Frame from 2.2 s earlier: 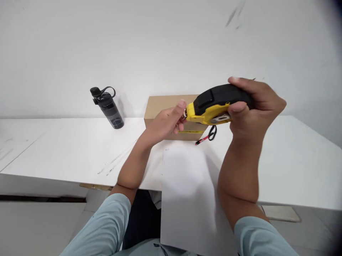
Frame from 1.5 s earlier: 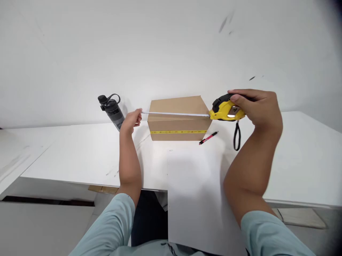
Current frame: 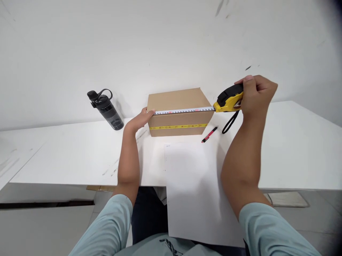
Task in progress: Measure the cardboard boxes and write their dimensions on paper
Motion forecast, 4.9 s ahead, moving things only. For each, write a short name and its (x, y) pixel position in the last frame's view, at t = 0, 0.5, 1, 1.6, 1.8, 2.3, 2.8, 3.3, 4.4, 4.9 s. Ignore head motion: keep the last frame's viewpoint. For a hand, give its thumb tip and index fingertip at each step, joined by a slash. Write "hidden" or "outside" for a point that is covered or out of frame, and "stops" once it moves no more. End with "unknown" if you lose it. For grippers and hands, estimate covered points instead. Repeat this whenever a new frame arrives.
yellow and black tape measure: (231, 99) (248, 90) (261, 90) (261, 93) (252, 89) (202, 99) (209, 100) (204, 102) (192, 105) (194, 102)
cardboard box with yellow tape: (179, 112) (179, 112) (188, 114) (173, 117) (163, 123) (158, 130) stops
left hand: (156, 109)/(153, 109) (150, 101)/(151, 110) (181, 117)/(167, 131) (170, 128)/(161, 121) (164, 135)/(150, 124) (145, 98)/(140, 98) (145, 101)/(147, 101) stops
right hand: (247, 80)/(236, 85) (279, 60)/(259, 75) (291, 54)/(282, 70) (280, 62)/(282, 65) (275, 58)/(272, 62) (212, 75)/(211, 84) (215, 74)/(216, 84) (205, 84)/(208, 90) (198, 84)/(193, 94) (199, 86)/(208, 74)

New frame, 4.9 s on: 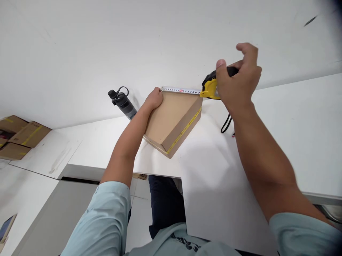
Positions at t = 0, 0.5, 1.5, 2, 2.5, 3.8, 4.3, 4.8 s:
yellow and black tape measure: (215, 86) (292, 50) (230, 100) (212, 114) (199, 115) (225, 105) (239, 109) (254, 113)
cardboard box with yellow tape: (173, 122) (173, 123) (158, 129) (161, 127) (157, 122) (158, 137) (175, 132) (181, 130)
left hand: (159, 92)/(161, 91) (183, 96)/(180, 95) (148, 159)/(125, 136) (146, 152)/(131, 131) (132, 135)/(140, 136) (128, 145)/(122, 138) (145, 158)/(132, 142) (159, 149)/(159, 138)
right hand: (220, 66)/(233, 48) outside unknown

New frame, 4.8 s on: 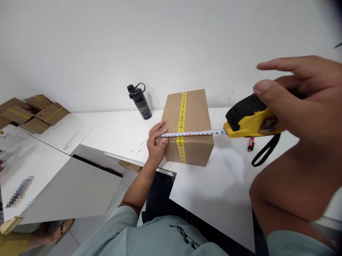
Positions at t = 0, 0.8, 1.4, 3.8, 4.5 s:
yellow and black tape measure: (255, 118) (240, 129) (239, 128) hidden (274, 121)
cardboard box with yellow tape: (187, 127) (186, 125) (187, 125) (164, 111) (164, 111)
white sheet of paper: (216, 192) (216, 192) (216, 192) (209, 181) (200, 173)
left hand: (165, 139)/(166, 130) (156, 135)/(166, 130) (157, 135)/(167, 130) (216, 156)/(216, 139) (201, 135)/(204, 130)
right hand: (252, 88)/(255, 70) (235, 98)/(225, 101) (235, 101)/(225, 100) unknown

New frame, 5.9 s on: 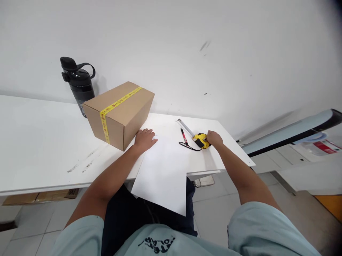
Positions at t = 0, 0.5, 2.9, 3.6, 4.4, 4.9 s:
red and black pen: (184, 136) (184, 136) (174, 135) stops
white sheet of paper: (163, 172) (167, 172) (174, 171) stops
left hand: (155, 139)/(155, 137) (155, 139)/(154, 137) (162, 146)/(158, 139) stops

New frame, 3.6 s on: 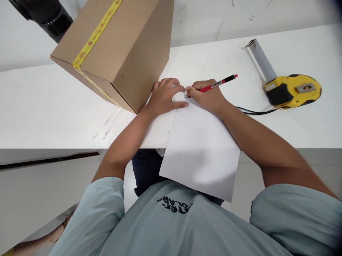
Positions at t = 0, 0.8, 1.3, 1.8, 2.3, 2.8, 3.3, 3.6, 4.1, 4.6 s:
yellow and black tape measure: (293, 92) (293, 92) (293, 92) (293, 92) (293, 92) (293, 92) (293, 92) (293, 92) (293, 92) (282, 88)
red and black pen: (213, 86) (214, 85) (213, 86) (214, 84) (214, 83) (213, 83) (215, 82) (208, 80) (190, 90) (190, 90)
left hand: (188, 105)/(185, 94) (188, 106)/(185, 93) (186, 106)/(185, 94) (186, 106)/(184, 94) (185, 105)/(184, 93) (185, 106)/(182, 93) (182, 104)/(180, 92) (180, 102)/(179, 90) (172, 91)/(175, 76) (188, 89)/(194, 77)
right hand: (182, 88)/(189, 97) (184, 88)/(192, 98) (183, 87)/(194, 97) (185, 87)/(192, 97) (186, 87)/(194, 97) (186, 86)/(197, 94) (198, 69)/(198, 73) (207, 78)/(205, 70) (232, 61)/(235, 50) (256, 86)/(277, 78)

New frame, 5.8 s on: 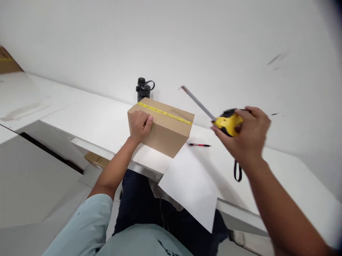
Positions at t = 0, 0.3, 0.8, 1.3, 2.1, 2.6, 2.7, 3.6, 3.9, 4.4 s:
yellow and black tape measure: (229, 123) (174, 105) (171, 112) (189, 118) (204, 128) (203, 128) (203, 129) (206, 131) (207, 132) (217, 123)
cardboard box with yellow tape: (161, 126) (156, 127) (152, 127) (158, 125) (163, 126) (162, 125) (162, 126) (165, 126) (165, 132) hidden
left hand: (153, 114)/(150, 121) (150, 114)/(148, 122) (151, 115)/(149, 122) (150, 113)/(150, 117) (151, 115)/(153, 116) (151, 120)/(152, 116) (151, 120)/(152, 116) (151, 121)/(154, 117) (144, 120)/(145, 113) unknown
right hand: (214, 126)/(233, 109) (171, 113)/(171, 101) (175, 116)/(171, 106) (194, 124)/(186, 115) (200, 133)/(191, 129) (200, 133)/(194, 128) (201, 133)/(194, 129) (199, 138)/(193, 131) (200, 139)/(188, 134) (200, 128)/(197, 121)

